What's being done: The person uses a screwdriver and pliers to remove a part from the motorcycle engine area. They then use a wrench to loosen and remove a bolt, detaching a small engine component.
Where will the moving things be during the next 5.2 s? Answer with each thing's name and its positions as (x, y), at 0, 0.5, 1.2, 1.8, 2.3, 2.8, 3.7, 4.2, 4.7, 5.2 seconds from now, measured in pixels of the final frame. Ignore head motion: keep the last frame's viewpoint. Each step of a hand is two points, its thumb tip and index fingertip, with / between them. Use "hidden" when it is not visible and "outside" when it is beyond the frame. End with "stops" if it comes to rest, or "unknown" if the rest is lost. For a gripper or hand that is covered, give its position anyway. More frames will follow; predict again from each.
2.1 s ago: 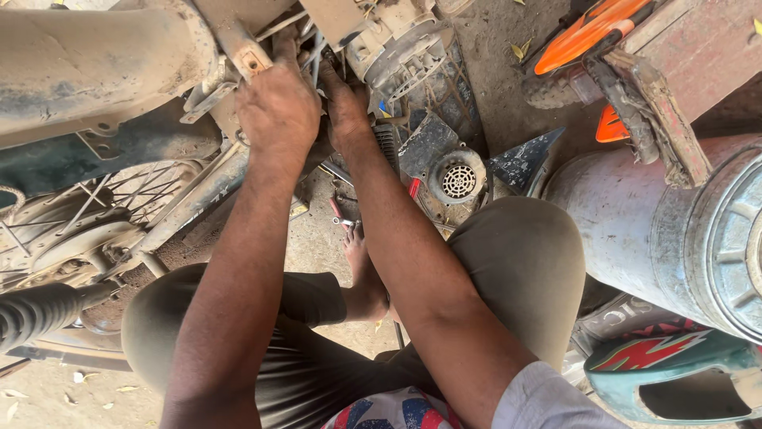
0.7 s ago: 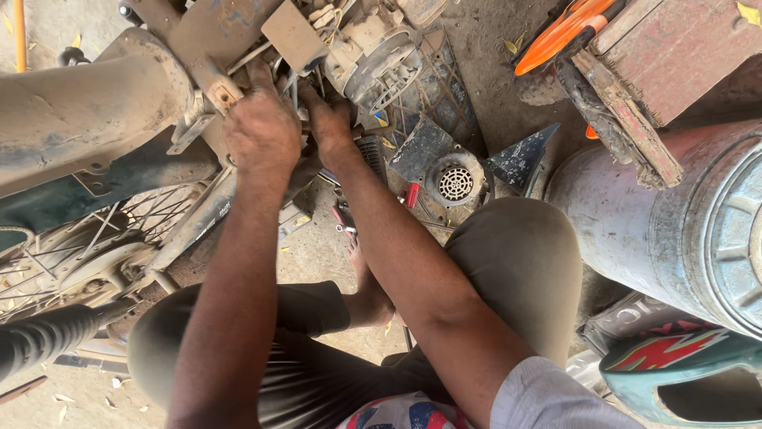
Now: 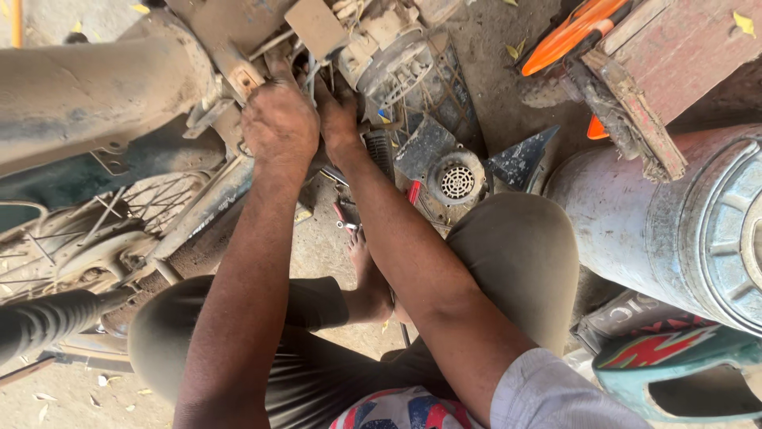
long T-handle socket wrench: hidden hidden hidden hidden (423, 223) (423, 223) (423, 223) (421, 230) (420, 237) (419, 244)
left hand: (288, 83)/(270, 58) (297, 74)/(284, 74) (307, 140)/(266, 79) (355, 180)/(334, 149) (350, 199)/(347, 180) (291, 182)/(287, 160) (292, 196)/(273, 168) (359, 207)/(344, 163) (318, 188)/(302, 137) (358, 135)/(343, 98)
right hand: (307, 51)/(305, 36) (312, 65)/(311, 61) (298, 83)/(327, 55) (356, 153)/(371, 120) (385, 202)/(401, 164) (436, 141)/(362, 118) (399, 178)/(409, 162) (401, 212)/(414, 212) (424, 223)/(427, 211) (381, 211)/(397, 214)

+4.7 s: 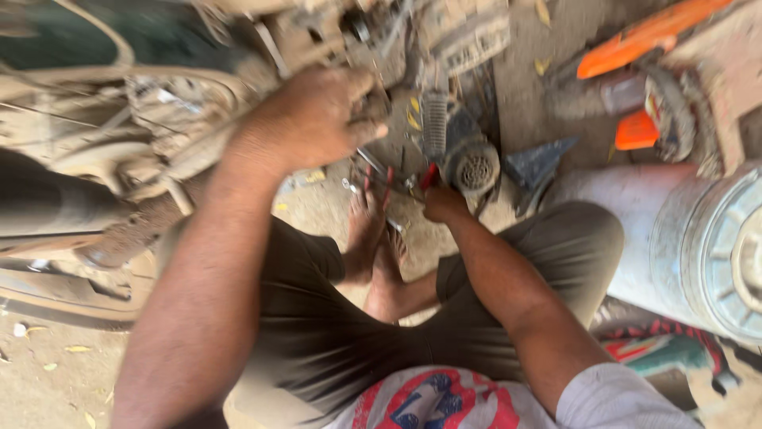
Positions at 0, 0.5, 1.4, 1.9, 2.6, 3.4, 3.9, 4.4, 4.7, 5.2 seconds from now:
long T-handle socket wrench: (430, 219) (429, 225) (577, 106) (438, 96) (450, 184) (466, 171) (462, 159) (467, 131) (472, 131) (465, 134)
left hand: (380, 133)/(370, 80) (411, 98)/(400, 59) (427, 108)/(415, 65) (417, 125)/(411, 91) (360, 91)/(343, 54) (398, 131)/(387, 118) (387, 111)/(391, 94) (424, 79)/(389, 49) (427, 82)/(392, 55) (419, 70)/(382, 54)
right hand: (426, 211)/(428, 201) (395, 188)/(408, 194) (466, 143)/(463, 161) (445, 160)/(447, 170) (551, 256)/(478, 151) (518, 215)/(501, 192) (502, 209)/(485, 181) (513, 178)/(495, 167) (514, 197)/(508, 182) (487, 179)/(480, 160)

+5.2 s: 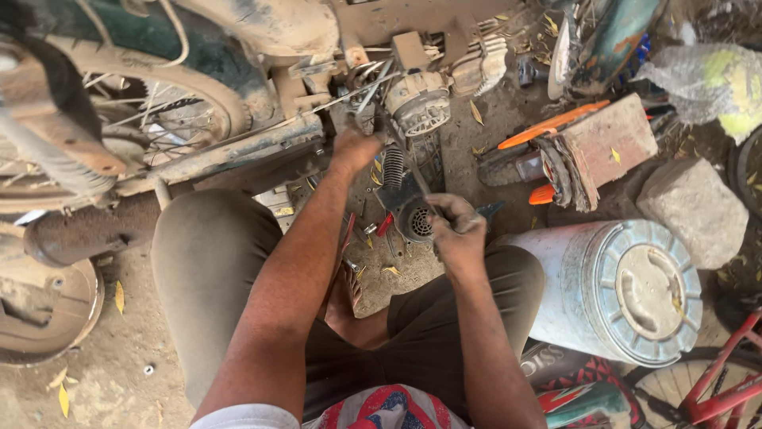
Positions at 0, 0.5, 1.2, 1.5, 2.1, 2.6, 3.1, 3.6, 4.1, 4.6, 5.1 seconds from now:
long T-handle socket wrench: (417, 176) (431, 159) (426, 160) (427, 161) (429, 157) (429, 161) (425, 157) (428, 142) (426, 144) (426, 143) (435, 147)
left hand: (383, 136)/(355, 121) (375, 94)/(347, 95) (362, 100)/(341, 107) (357, 98)/(354, 104) (357, 97)/(344, 105) (373, 99)/(338, 102) (380, 121)/(380, 116) (344, 96)/(330, 55) (338, 77)/(334, 49) (337, 84)/(331, 57) (331, 86)/(330, 55)
right hand: (434, 219)/(428, 201) (468, 178)/(455, 173) (471, 185)/(454, 181) (469, 186)/(453, 184) (473, 182)/(455, 182) (484, 178)/(458, 181) (462, 187)/(447, 180) (454, 165)/(456, 185) (461, 165)/(450, 185) (462, 170)/(447, 181) (480, 166)/(451, 172)

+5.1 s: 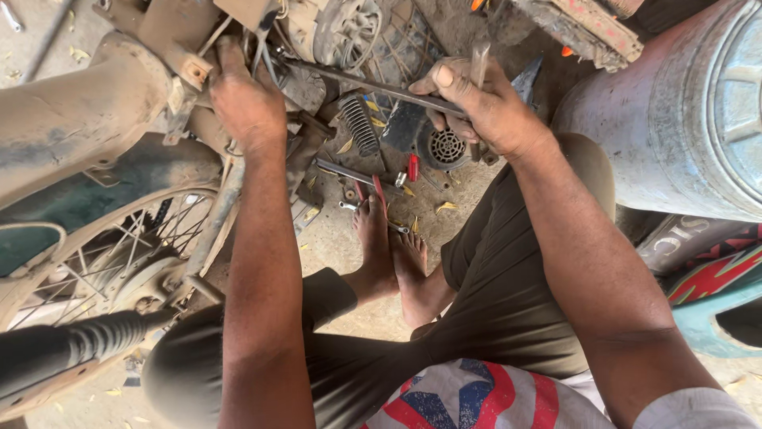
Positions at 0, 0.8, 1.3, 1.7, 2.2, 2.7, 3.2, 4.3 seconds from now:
long T-handle socket wrench: (375, 87) (377, 86) (366, 93) (370, 77) (371, 82) (379, 78) (380, 81) (405, 95)
small metal carburetor: (302, 89) (302, 89) (302, 89) (302, 89) (302, 89) (302, 89) (302, 89) (328, 121)
left hand: (260, 71)/(230, 43) (257, 70)/(229, 57) (247, 61)/(242, 81) (248, 58)/(213, 41) (265, 96)/(251, 92) (282, 104)/(273, 106) (276, 91)/(253, 99) (291, 82)/(294, 87)
right hand: (439, 78)/(421, 96) (451, 55)/(422, 88) (422, 118)/(433, 128) (431, 62)/(441, 72) (439, 36)/(434, 59) (448, 52)/(468, 73) (450, 64)/(461, 76) (436, 146)/(441, 134)

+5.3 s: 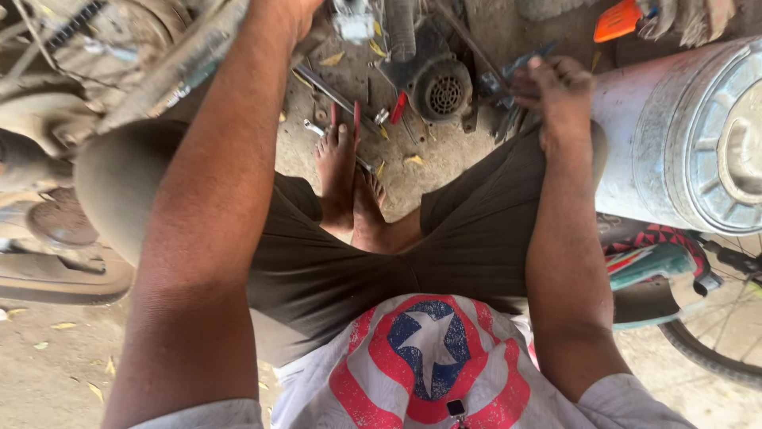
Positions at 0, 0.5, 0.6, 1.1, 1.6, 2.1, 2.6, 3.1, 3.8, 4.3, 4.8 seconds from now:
long T-handle socket wrench: (470, 45) (468, 51) (481, 24) stops
pliers with pink-red handles: (345, 119) (345, 119) (345, 119) (345, 119) (353, 138) (401, 137) (452, 97) (474, 80) outside outside outside
small metal carburetor: hidden hidden hidden (358, 23) (353, 18) (341, 3) outside outside outside outside outside
right hand: (529, 63)/(529, 65) (473, 129)/(488, 120) (444, 142)/(461, 136) (348, 142)/(340, 125) (364, 144)/(368, 134) (407, 149)/(415, 139) (442, 102)/(434, 95) (442, 94)/(439, 89) (445, 52)/outside (442, 54)/(451, 32) (452, 57)/(436, 47)

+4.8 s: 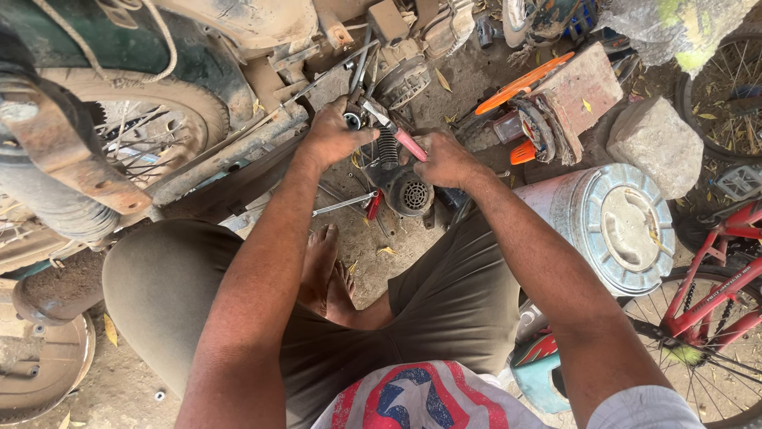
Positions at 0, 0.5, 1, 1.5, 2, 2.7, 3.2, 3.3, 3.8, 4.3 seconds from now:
pliers with pink-red handles: (394, 130) (390, 128) (392, 132) (388, 195) (380, 233) stops
left hand: (378, 137)/(352, 101) (368, 140)/(341, 98) (373, 142)/(349, 112) (360, 110)/(351, 101) (353, 98)/(337, 92) (355, 101)/(351, 95) (359, 99)/(351, 98) (358, 99)/(350, 98) (364, 100)/(361, 94) (367, 97)/(361, 96)
right hand: (419, 170)/(407, 163) (413, 170)/(421, 159) (410, 172)/(411, 151) (393, 224)/(396, 212) (360, 136)/(358, 138) (355, 132)/(349, 120) (354, 129)/(350, 122) (354, 130)/(350, 122) (360, 131)/(360, 112) (365, 127)/(360, 124)

